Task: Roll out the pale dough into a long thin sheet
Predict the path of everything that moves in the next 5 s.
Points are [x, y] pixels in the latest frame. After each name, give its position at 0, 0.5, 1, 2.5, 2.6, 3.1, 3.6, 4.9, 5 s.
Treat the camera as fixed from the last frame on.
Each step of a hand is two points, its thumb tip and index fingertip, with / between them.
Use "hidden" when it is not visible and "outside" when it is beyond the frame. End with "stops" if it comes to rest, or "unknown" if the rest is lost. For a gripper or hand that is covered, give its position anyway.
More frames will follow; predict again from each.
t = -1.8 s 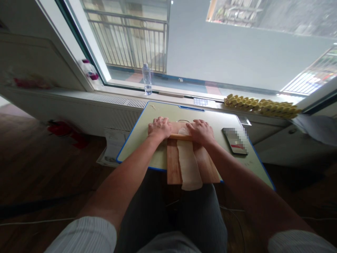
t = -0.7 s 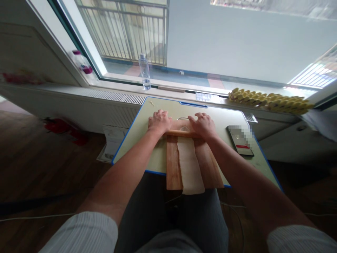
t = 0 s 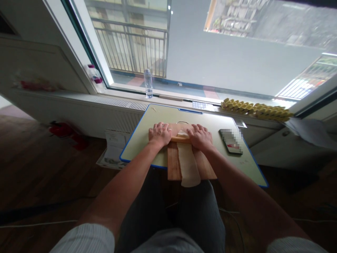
wooden rolling pin: [180, 140] [180, 145] [180, 149] [177, 147] [177, 147] [179, 150] [178, 150] [176, 143] [176, 144]
left hand: [170, 129]/[169, 127] [171, 139]/[170, 134] [171, 144]/[170, 138] [178, 129]/[179, 124] [177, 133]/[177, 128] [167, 142]/[165, 146] [164, 144]/[164, 146] [164, 134]/[165, 131] [165, 135]/[166, 133]
right hand: [189, 129]/[192, 124] [190, 140]/[192, 135] [190, 144]/[192, 139] [189, 145]/[190, 143] [189, 144]/[190, 144] [193, 144]/[195, 148] [193, 142]/[191, 135] [188, 133]/[188, 126] [189, 135]/[189, 128]

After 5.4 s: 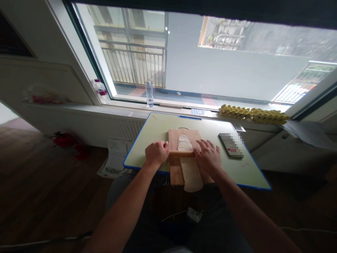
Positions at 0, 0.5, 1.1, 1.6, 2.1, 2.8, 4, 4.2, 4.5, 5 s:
wooden rolling pin: [181, 154] [190, 152] [189, 150] [188, 148] [188, 145] [189, 149] [189, 145] [189, 144] [189, 143] [189, 147]
left hand: [166, 143]/[165, 148] [177, 141]/[176, 141] [178, 139]/[178, 136] [179, 134]/[179, 132] [179, 130]/[179, 129] [180, 138]/[180, 134] [181, 129]/[180, 127] [180, 127]/[180, 126] [180, 126]/[180, 125] [180, 132]/[179, 130]
right hand: [197, 147]/[196, 141] [205, 147]/[202, 144] [203, 144]/[203, 139] [202, 139]/[203, 134] [202, 137]/[204, 133] [203, 145]/[203, 140] [200, 137]/[205, 133] [201, 136]/[206, 132] [201, 135]/[206, 132] [202, 140]/[205, 135]

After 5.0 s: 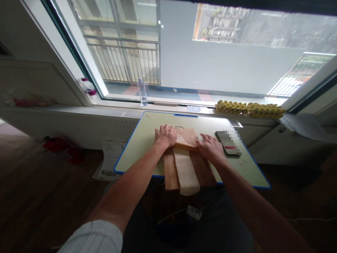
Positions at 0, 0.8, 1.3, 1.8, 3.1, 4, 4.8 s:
wooden rolling pin: [185, 147] [178, 154] [178, 150] [176, 147] [176, 145] [177, 145] [178, 139]
left hand: [175, 132]/[174, 130] [167, 159]/[168, 154] [170, 149]/[167, 141] [167, 140]/[165, 136] [166, 137]/[165, 134] [167, 137]/[166, 132] [168, 127]/[168, 123]
right hand: [198, 139]/[201, 134] [192, 147]/[191, 143] [189, 141]/[188, 135] [185, 135]/[185, 128] [186, 135]/[189, 129] [188, 138]/[188, 135] [187, 129]/[190, 125]

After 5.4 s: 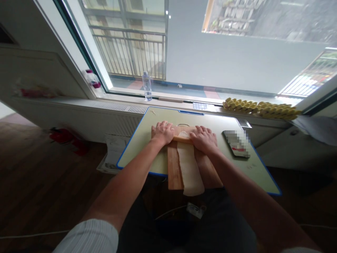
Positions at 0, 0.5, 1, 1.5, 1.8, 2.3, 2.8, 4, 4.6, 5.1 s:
wooden rolling pin: [183, 140] [181, 150] [183, 153] [181, 150] [180, 147] [180, 145] [181, 151] [183, 143] [183, 150] [183, 148]
left hand: [173, 129]/[172, 125] [170, 148]/[169, 140] [171, 152]/[172, 148] [171, 144]/[171, 138] [171, 140]/[170, 135] [170, 138]/[171, 131] [174, 144]/[172, 139] [175, 131]/[175, 127] [175, 142]/[174, 136] [175, 137]/[174, 133]
right hand: [193, 132]/[196, 126] [192, 147]/[197, 139] [191, 143]/[189, 134] [188, 140]/[188, 132] [185, 135]/[188, 128] [185, 133]/[188, 126] [190, 144]/[193, 137] [190, 132]/[193, 127] [191, 146]/[194, 139] [191, 142]/[192, 138]

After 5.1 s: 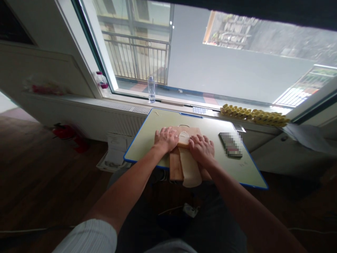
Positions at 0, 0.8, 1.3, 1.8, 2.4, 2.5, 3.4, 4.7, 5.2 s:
wooden rolling pin: [183, 145] [184, 142] [184, 141] [184, 142] [185, 142] [185, 141] [186, 138] [185, 141] [183, 147]
left hand: [177, 136]/[176, 132] [178, 129]/[177, 125] [178, 128]/[176, 124] [178, 131]/[176, 129] [179, 133]/[179, 131] [179, 132]/[179, 130] [182, 126]/[181, 124] [181, 133]/[180, 130] [177, 146]/[176, 139]
right hand: [191, 140]/[191, 138] [190, 132]/[191, 129] [191, 131]/[192, 129] [191, 137]/[193, 133] [190, 136]/[194, 133] [190, 135]/[194, 132] [193, 130]/[195, 128] [193, 135]/[194, 130] [191, 144]/[192, 140]

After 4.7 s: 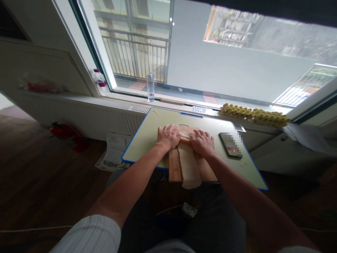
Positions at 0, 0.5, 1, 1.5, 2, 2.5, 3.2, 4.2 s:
wooden rolling pin: [185, 141] [182, 147] [180, 153] [176, 150] [177, 147] [176, 144] [177, 143] [181, 141]
left hand: [181, 133]/[180, 130] [177, 146]/[176, 140] [170, 157]/[171, 152] [174, 152]/[168, 143] [174, 149]/[167, 142] [173, 140]/[166, 138] [171, 139]/[168, 136] [174, 131]/[173, 129]
right hand: [193, 135]/[194, 130] [191, 145]/[192, 140] [193, 148]/[193, 142] [188, 142]/[190, 137] [187, 140]/[189, 135] [185, 136]/[184, 133] [188, 136]/[189, 132] [188, 133]/[191, 131]

